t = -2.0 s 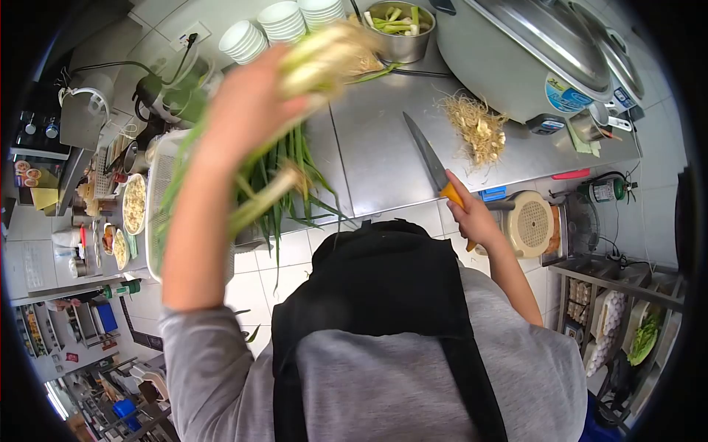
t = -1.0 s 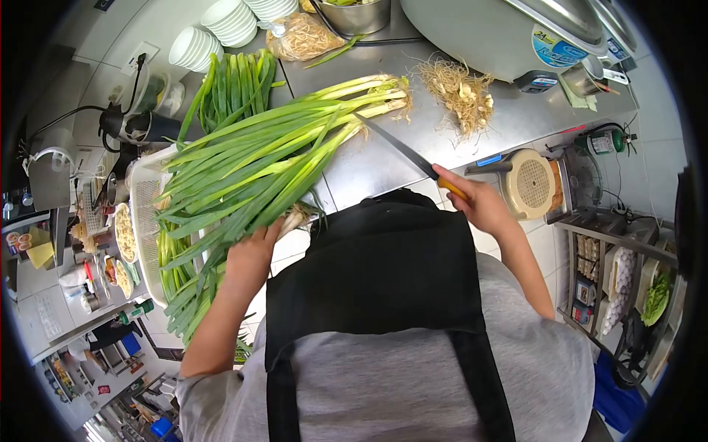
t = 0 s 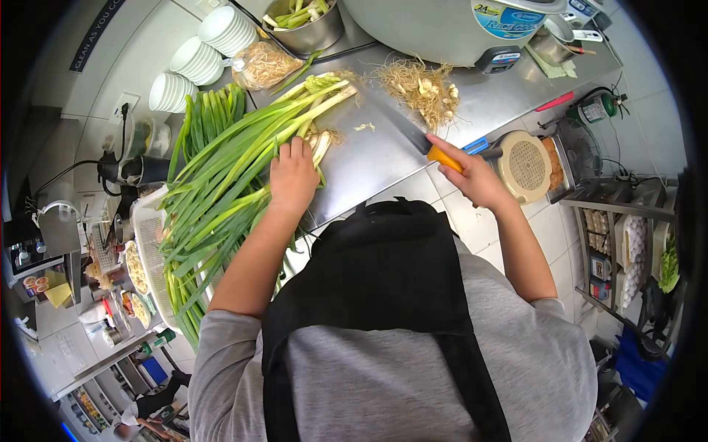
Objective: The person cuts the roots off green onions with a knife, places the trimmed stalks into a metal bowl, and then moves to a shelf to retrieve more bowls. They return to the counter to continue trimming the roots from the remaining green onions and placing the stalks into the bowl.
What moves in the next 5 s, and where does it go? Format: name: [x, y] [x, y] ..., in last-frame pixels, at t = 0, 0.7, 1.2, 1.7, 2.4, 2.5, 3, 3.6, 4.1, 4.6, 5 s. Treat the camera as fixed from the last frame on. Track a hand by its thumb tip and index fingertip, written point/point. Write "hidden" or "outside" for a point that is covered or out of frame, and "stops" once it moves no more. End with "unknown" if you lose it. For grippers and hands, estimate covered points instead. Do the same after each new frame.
knife with orange handle: [414, 135] [406, 123] [423, 130] [403, 133] [393, 139] [391, 139] [331, 149] [330, 140] [328, 140] [428, 154] [431, 151]
bunch of green onions: [243, 149] [243, 149] [243, 149] [243, 149] [231, 202] [209, 208] [269, 157] [150, 283] [82, 321] [264, 135] [257, 142]
left hand: [312, 169]/[302, 148] [355, 152]/[353, 136] [329, 160]/[338, 124] [354, 160]/[350, 122] [229, 195]/[218, 162] [199, 187]/[191, 147] [289, 108]/[288, 89] [46, 316]/[41, 275] unknown
right hand: [440, 165]/[429, 130] [420, 144]/[408, 112] [442, 167]/[437, 132] [431, 167]/[416, 134] [424, 172]/[405, 137] [418, 172]/[400, 134] [350, 171]/[333, 139] [357, 165]/[341, 135] [356, 167]/[340, 137] [440, 193]/[442, 156] [445, 191]/[446, 153]

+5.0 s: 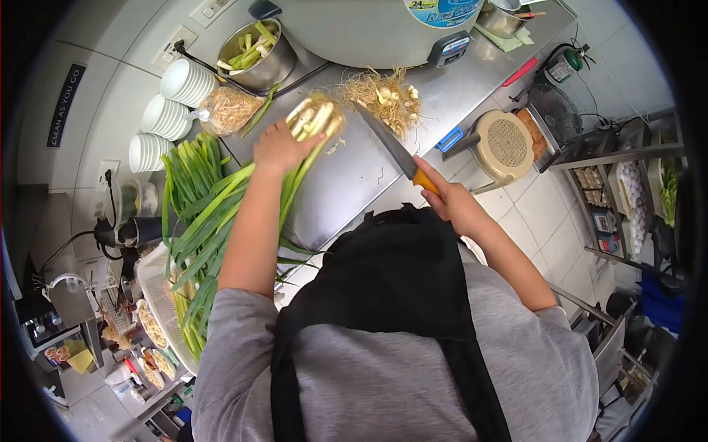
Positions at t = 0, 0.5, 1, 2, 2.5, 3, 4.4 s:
knife with orange handle: [402, 158] [373, 142] [372, 140] [342, 137] [373, 157] [380, 160] [347, 133]
bunch of green onions: [238, 186] [252, 199] [258, 200] [265, 207] [262, 206] [261, 199] [255, 208]
left hand: [323, 134]/[278, 116] [323, 147]/[314, 139] [349, 174]/[305, 120] [332, 167]/[315, 140] [331, 164]/[315, 141] stops
right hand: [424, 193]/[416, 157] [399, 175]/[390, 144] [396, 168]/[390, 143] [375, 166]/[357, 134] [397, 183]/[378, 150] [402, 183]/[379, 150] [357, 145]/[337, 119]

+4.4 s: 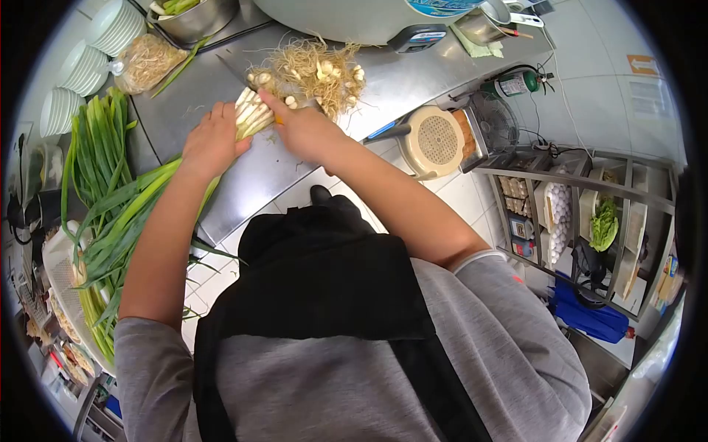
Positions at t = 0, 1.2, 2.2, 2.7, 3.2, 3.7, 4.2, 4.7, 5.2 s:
knife with orange handle: [271, 107] [280, 103] [246, 156] [202, 123] [224, 133] [277, 170] [279, 187] [339, 195] [358, 160]
bunch of green onions: [157, 186] [157, 187] [139, 209] [137, 209] [134, 232] [81, 286] [120, 186] [92, 204] [92, 204]
bundle of white onion stalks: hidden hidden hidden [256, 95] [256, 95] [256, 95] [256, 95] [256, 95] [242, 108]
left hand: [244, 138]/[231, 105] [236, 184]/[188, 111] [216, 164]/[193, 135] [215, 164]/[196, 138] [211, 180]/[187, 153] [44, 222]/[34, 205] [95, 113]/[67, 119] [229, 103]/[196, 50] [236, 146]/[209, 97]
right hand: [280, 124]/[263, 89] [309, 143]/[292, 100] [276, 188]/[249, 145] [232, 151]/[213, 115] [253, 162]/[231, 121] [315, 202]/[289, 163] [325, 227]/[297, 185] [365, 234]/[357, 189] [386, 201]/[376, 155]

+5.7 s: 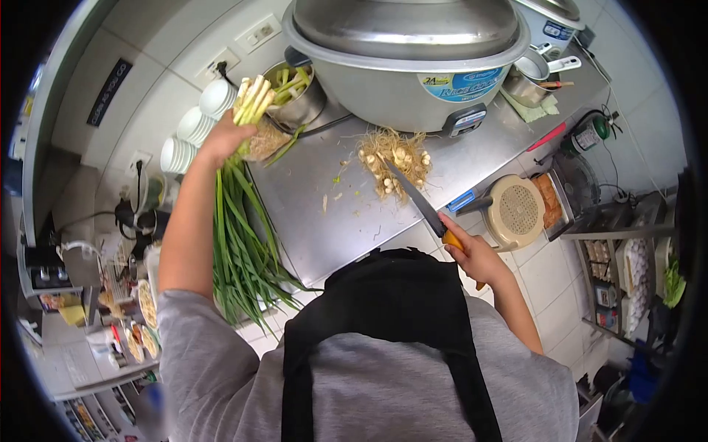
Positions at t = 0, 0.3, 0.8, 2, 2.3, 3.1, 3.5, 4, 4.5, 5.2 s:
knife with orange handle: [429, 213] [428, 216] [402, 212] [324, 240] [320, 244] [322, 247] [367, 214] [373, 202] [346, 210] [347, 205]
bunch of green onions: [188, 326] [188, 326] [188, 326] [188, 326] [180, 340] [129, 357] [192, 292] [257, 255] [252, 259] [251, 257]
bundle of white onion stalks: [252, 103] [283, 80] [280, 88] [280, 88] [280, 88] [280, 88] [280, 88] [280, 88] hidden hidden
left hand: [256, 126]/[245, 111] [280, 90]/[276, 82] [272, 83]/[251, 61] [158, 321]/[150, 317] [198, 304]/[167, 283] [130, 324]/[106, 299] [224, 242]/[213, 199] [316, 228]/[300, 189] [323, 225]/[305, 192] [320, 221]/[308, 198]
right hand: [448, 248]/[441, 210] [441, 255]/[439, 217] [422, 249]/[415, 209] [345, 257]/[327, 231] [339, 268]/[327, 239] [338, 270]/[332, 240] [382, 241]/[378, 209] [391, 228]/[381, 195] [371, 240]/[358, 205] [363, 232]/[353, 200]

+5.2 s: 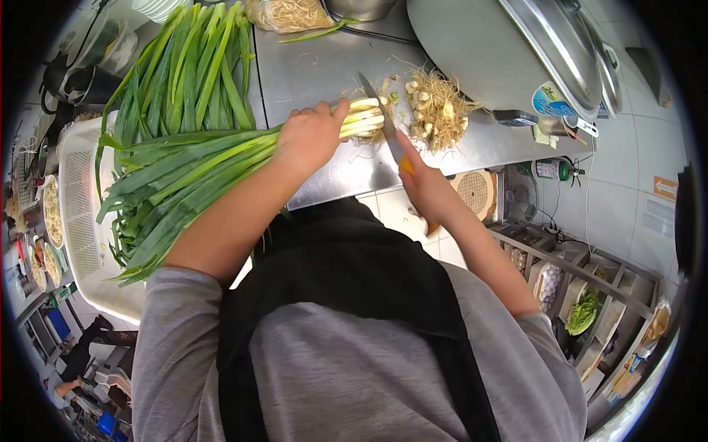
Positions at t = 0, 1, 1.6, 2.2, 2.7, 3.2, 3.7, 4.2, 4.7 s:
knife with orange handle: [391, 133] [417, 141] [407, 149] [428, 179] [409, 184] [401, 181] [407, 181] [426, 163] [363, 154]
bunch of green onions: [232, 157] [259, 144] [260, 152] [250, 146] [243, 153] [243, 153] [256, 152] [252, 148] [231, 161]
left hand: [341, 136]/[339, 102] [344, 114]/[354, 92] [360, 140]/[376, 105] [355, 134]/[362, 116] [363, 142]/[359, 128] [361, 140]/[359, 127] [327, 148]/[311, 64] [331, 146]/[317, 86] [312, 160]/[290, 117]
right hand: [400, 170]/[399, 130] [416, 181]/[427, 141] [410, 188]/[418, 149] [435, 221]/[441, 181] [425, 234]/[424, 195] [414, 229]/[419, 192] [420, 232]/[427, 192] [432, 210]/[442, 172] [388, 199]/[376, 151]

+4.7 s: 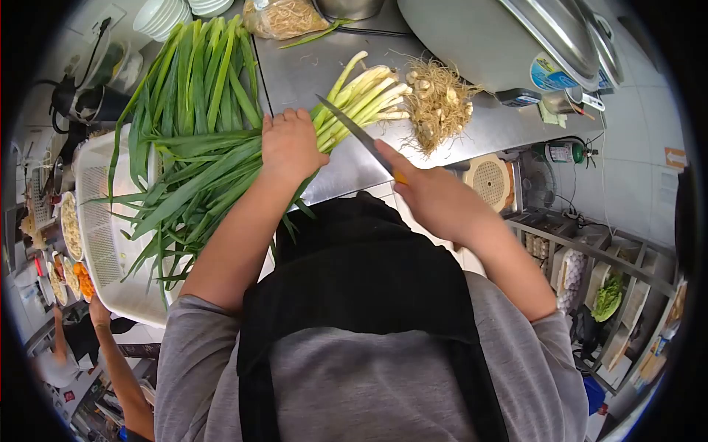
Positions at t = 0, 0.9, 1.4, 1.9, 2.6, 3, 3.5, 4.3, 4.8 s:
knife with orange handle: [367, 141] [332, 112] [391, 168] [395, 149] [414, 185] [407, 154] [407, 18] [479, 138] [425, 122]
bunch of green onions: [243, 164] [232, 178] [238, 173] [173, 116] [183, 97] stops
bundle of white onion stalks: hidden [371, 91] [371, 91] [371, 91] [373, 93] [369, 87] outside outside outside
pile of onion roots: [438, 102] [438, 102] [438, 102] [438, 102] [438, 102] [438, 102] [438, 102] [438, 102] [398, 104]
left hand: [322, 155]/[296, 116] [318, 152]/[304, 125] [301, 156]/[279, 109] [158, 13]/[145, 22] [365, 77]/[327, 40] [377, 121]/[348, 80] outside [398, 44]/[394, 30] [408, 121]/[389, 61]
right hand: [397, 183]/[380, 137] [349, 142]/[343, 102] [412, 189]/[394, 154] [417, 185]/[406, 144] [431, 213]/[427, 180] [420, 176]/[411, 137] [425, 51]/[414, 13] [477, 182]/[486, 154] [440, 165]/[440, 131]

